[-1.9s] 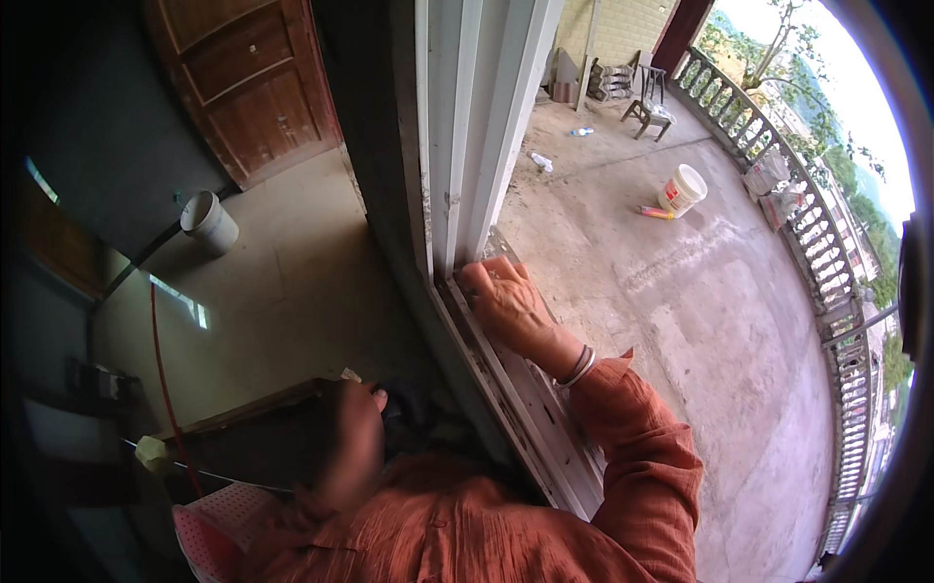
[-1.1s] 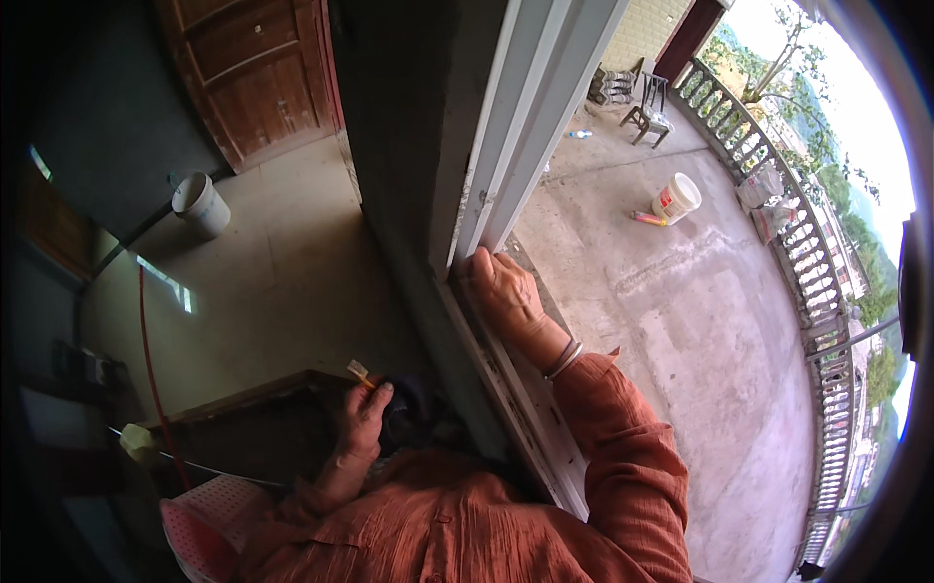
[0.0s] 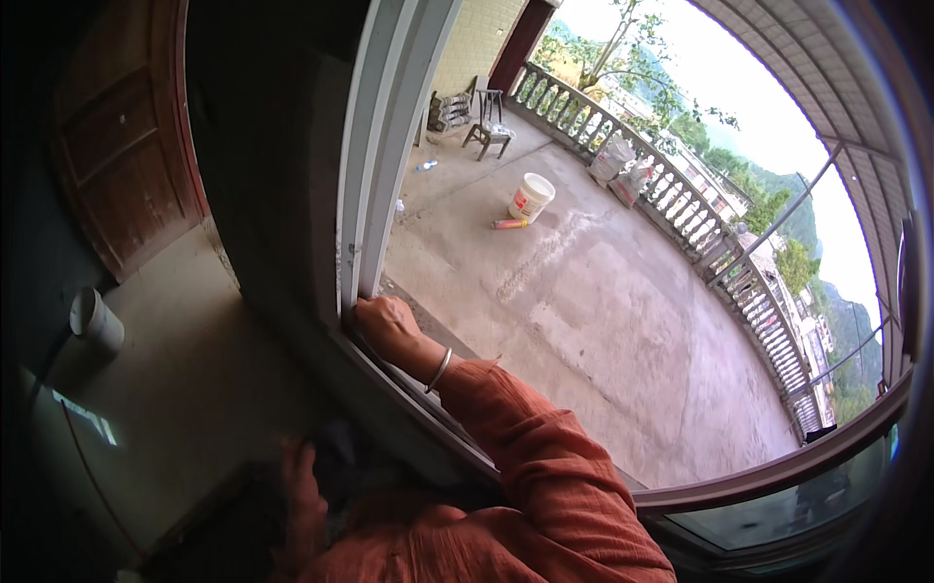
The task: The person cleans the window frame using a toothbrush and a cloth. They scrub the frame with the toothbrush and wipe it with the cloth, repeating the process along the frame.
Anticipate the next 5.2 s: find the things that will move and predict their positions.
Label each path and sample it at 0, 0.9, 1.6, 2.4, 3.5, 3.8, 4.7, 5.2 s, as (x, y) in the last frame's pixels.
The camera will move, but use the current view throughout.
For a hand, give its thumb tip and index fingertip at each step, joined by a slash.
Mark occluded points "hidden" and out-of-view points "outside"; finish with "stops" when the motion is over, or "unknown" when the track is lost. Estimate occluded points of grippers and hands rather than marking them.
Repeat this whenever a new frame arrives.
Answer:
yellow and blue toothbrush: hidden hidden (249, 434) hidden hidden hidden (275, 442) (294, 450)
dark blue cloth: (337, 455) (320, 446) (291, 455) (327, 452) (334, 458) stops
left hand: (300, 443)/(308, 434) (284, 427)/(284, 416) (263, 432)/(263, 423) (289, 448)/(296, 451) (304, 449)/(306, 451) (299, 451)/(301, 442) (297, 444)/(296, 435) (308, 444)/(313, 437)
right hand: (358, 319)/(364, 319) (372, 317)/(383, 320) (437, 302)/(434, 296) (377, 342)/(368, 333) (375, 331)/(361, 322) (394, 340)/(370, 325) (384, 346)/(383, 342) (433, 286)/(418, 280)

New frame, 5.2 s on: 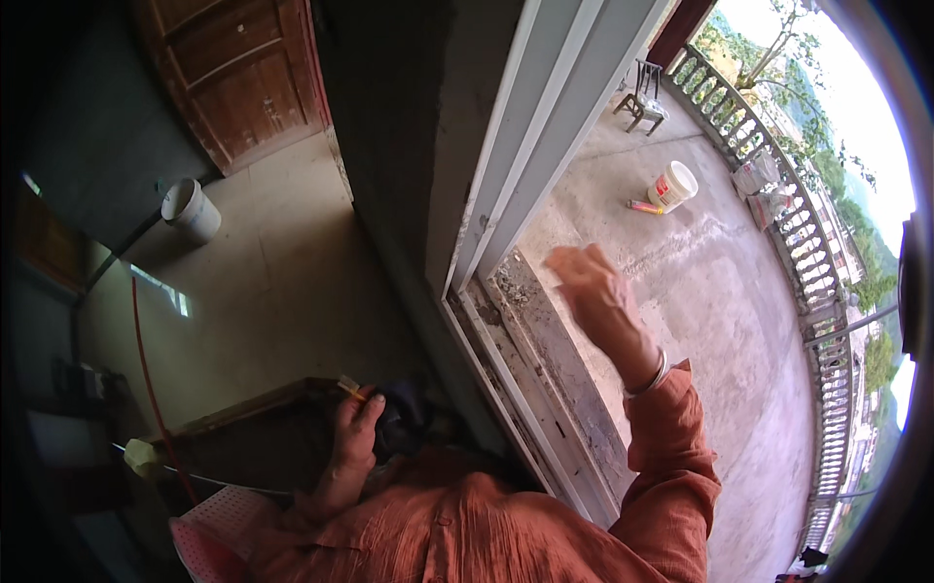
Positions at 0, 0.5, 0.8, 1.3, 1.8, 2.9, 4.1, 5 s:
yellow and blue toothbrush: (360, 396) (356, 401) (349, 402) (349, 405) (348, 407) (350, 402) hidden (418, 428)
dark blue cloth: (401, 415) (397, 422) (391, 420) (407, 421) (390, 423) (392, 422) (396, 421) (444, 445)
left hand: (378, 395)/(386, 388) (374, 398)/(382, 388) (367, 400)/(374, 390) (379, 406)/(382, 396) (366, 404)/(374, 394) (366, 400)/(375, 393) (366, 406)/(375, 401) (435, 432)/(445, 430)
right hand: (569, 274)/(555, 262) (505, 318)/(495, 307) (500, 311)/(496, 309) (540, 290)/(540, 275) (492, 318)/(486, 304) (501, 312)/(489, 303) (498, 333)/(476, 291) (502, 321)/(494, 308)

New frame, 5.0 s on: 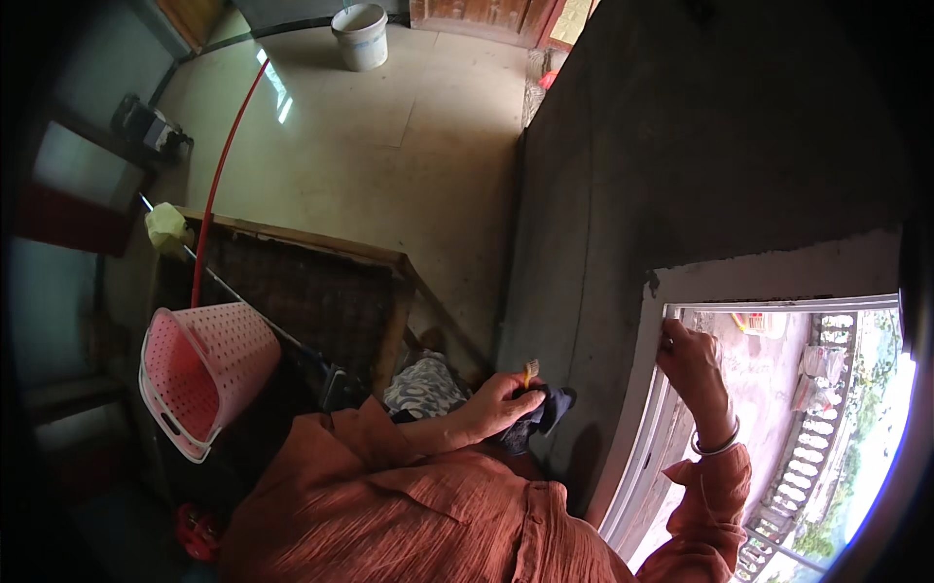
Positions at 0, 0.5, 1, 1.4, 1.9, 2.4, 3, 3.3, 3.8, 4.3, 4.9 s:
yellow and blue toothbrush: (525, 383) (506, 377) (506, 356) (500, 344) hidden hidden (496, 338) (508, 335) (514, 342) (505, 345) (493, 340)
dark blue cloth: (539, 412) (522, 409) (523, 392) (520, 381) (523, 382) (522, 381) (513, 381) (527, 378) (534, 382) (523, 386) (510, 380)
left hand: (542, 397)/(547, 400) (525, 387)/(530, 394) (521, 369)/(524, 371) (516, 359)/(522, 362) (516, 353)/(520, 352) (518, 352)/(520, 353) (513, 351)/(520, 349) (526, 350)/(529, 355) (535, 354)/(538, 362) (523, 358)/(530, 360) (510, 352)/(517, 351)
right hand: (660, 344)/(663, 330) (677, 344)/(680, 331) (679, 341)/(676, 321) (667, 342)/(669, 319) (651, 346)/(656, 329) (645, 348)/(650, 334) (665, 368)/(665, 325) (658, 372)/(661, 320) (659, 351)/(654, 304) (662, 349)/(663, 325) (673, 359)/(671, 344)

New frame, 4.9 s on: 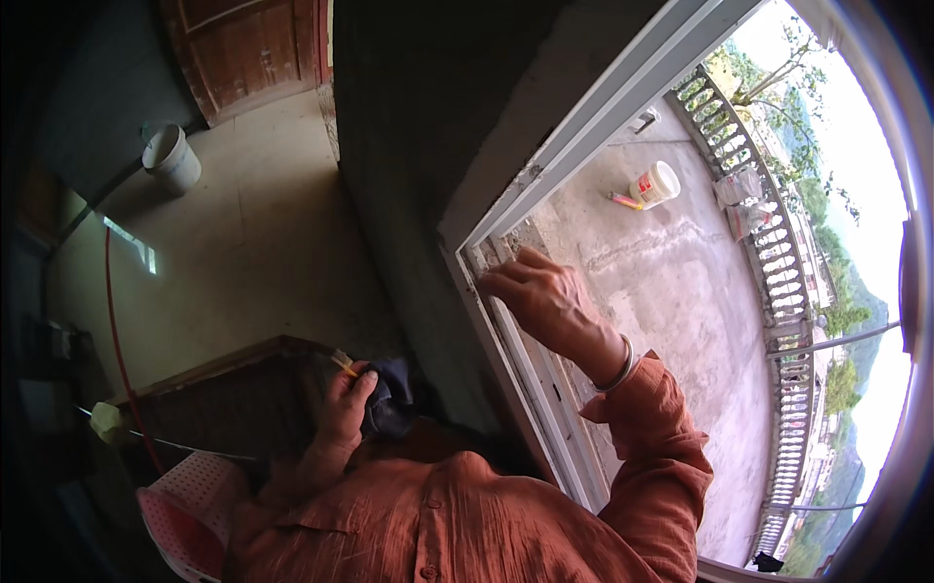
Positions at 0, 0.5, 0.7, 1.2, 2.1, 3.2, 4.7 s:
yellow and blue toothbrush: (352, 373) (355, 366) (354, 364) (359, 367) (358, 367) (354, 362) (385, 301)
dark blue cloth: (388, 396) (394, 389) (391, 389) (396, 396) (395, 393) (393, 394) (417, 333)
left hand: (371, 374)/(379, 369) (374, 368)/(385, 361) (373, 364)/(384, 356) (379, 369)/(388, 366) (380, 369)/(391, 361) (373, 365)/(381, 354) (404, 305)/(404, 295)
right hand: (505, 294)/(489, 283) (483, 300)/(461, 273) (482, 292)/(466, 275) (463, 293)/(457, 288) (478, 302)/(461, 274) (469, 274)/(461, 258) (456, 253)/(514, 211)

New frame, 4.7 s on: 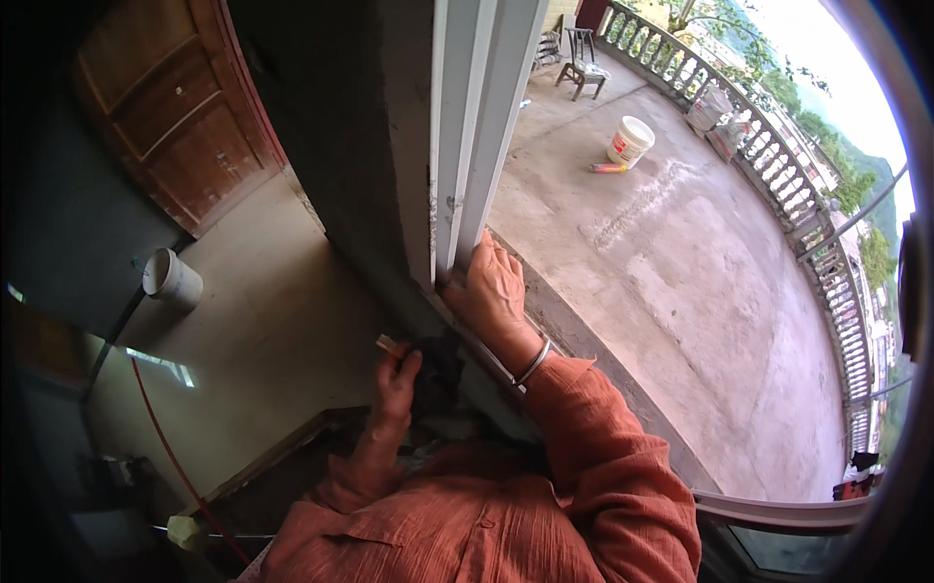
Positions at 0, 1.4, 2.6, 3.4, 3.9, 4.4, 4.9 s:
yellow and blue toothbrush: (397, 353) hidden (485, 274) (465, 283) (462, 333) (448, 333) (455, 336)
dark blue cloth: (436, 372) (429, 366) (440, 389) (450, 402) (452, 400) (469, 407) (454, 409)
left hand: (415, 351)/(413, 341) (408, 341)/(413, 336) (444, 387)/(444, 366) (446, 399)/(450, 379) (449, 401)/(452, 381) (460, 401)/(459, 381) (450, 403)/(451, 384)
right hand: (444, 288)/(484, 229) (447, 288)/(480, 240) (494, 271)/(501, 260) (455, 285)/(458, 294) (440, 349)/(450, 348) (441, 371)/(448, 367) (433, 351)/(449, 345)

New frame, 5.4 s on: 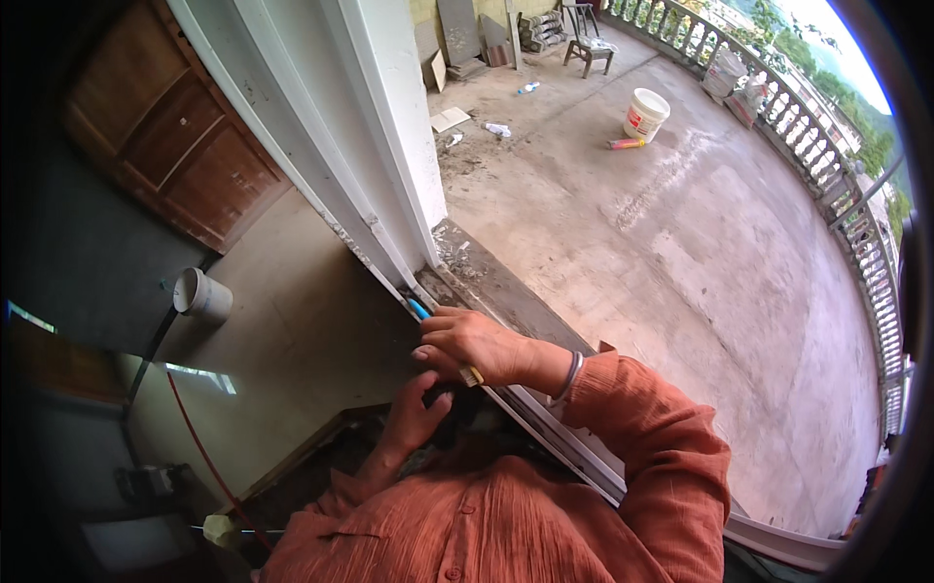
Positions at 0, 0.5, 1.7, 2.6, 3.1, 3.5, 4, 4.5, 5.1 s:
yellow and blue toothbrush: (444, 341) (452, 322) (442, 295) (470, 293) (519, 382) (520, 384) (520, 374) (505, 377) (485, 347)
dark blue cloth: (454, 402) (442, 403) (444, 404) (435, 399) (431, 384) (438, 358) (443, 360) (445, 359) (445, 349)
left hand: (447, 396)/(448, 377) (438, 401)/(441, 381) (437, 401)/(442, 385) (431, 398)/(434, 381) (429, 377)/(431, 335) (432, 352)/(439, 323) (439, 351)/(445, 325) (440, 355)/(441, 331) (446, 348)/(443, 328)
right hand: (423, 359)/(428, 356) (424, 318)/(448, 336) (409, 285)/(446, 314) (424, 301)/(462, 325) (526, 384)/(543, 391) (543, 382)/(548, 385) (549, 374)/(551, 379) (532, 391)/(534, 389) (510, 360)/(510, 354)

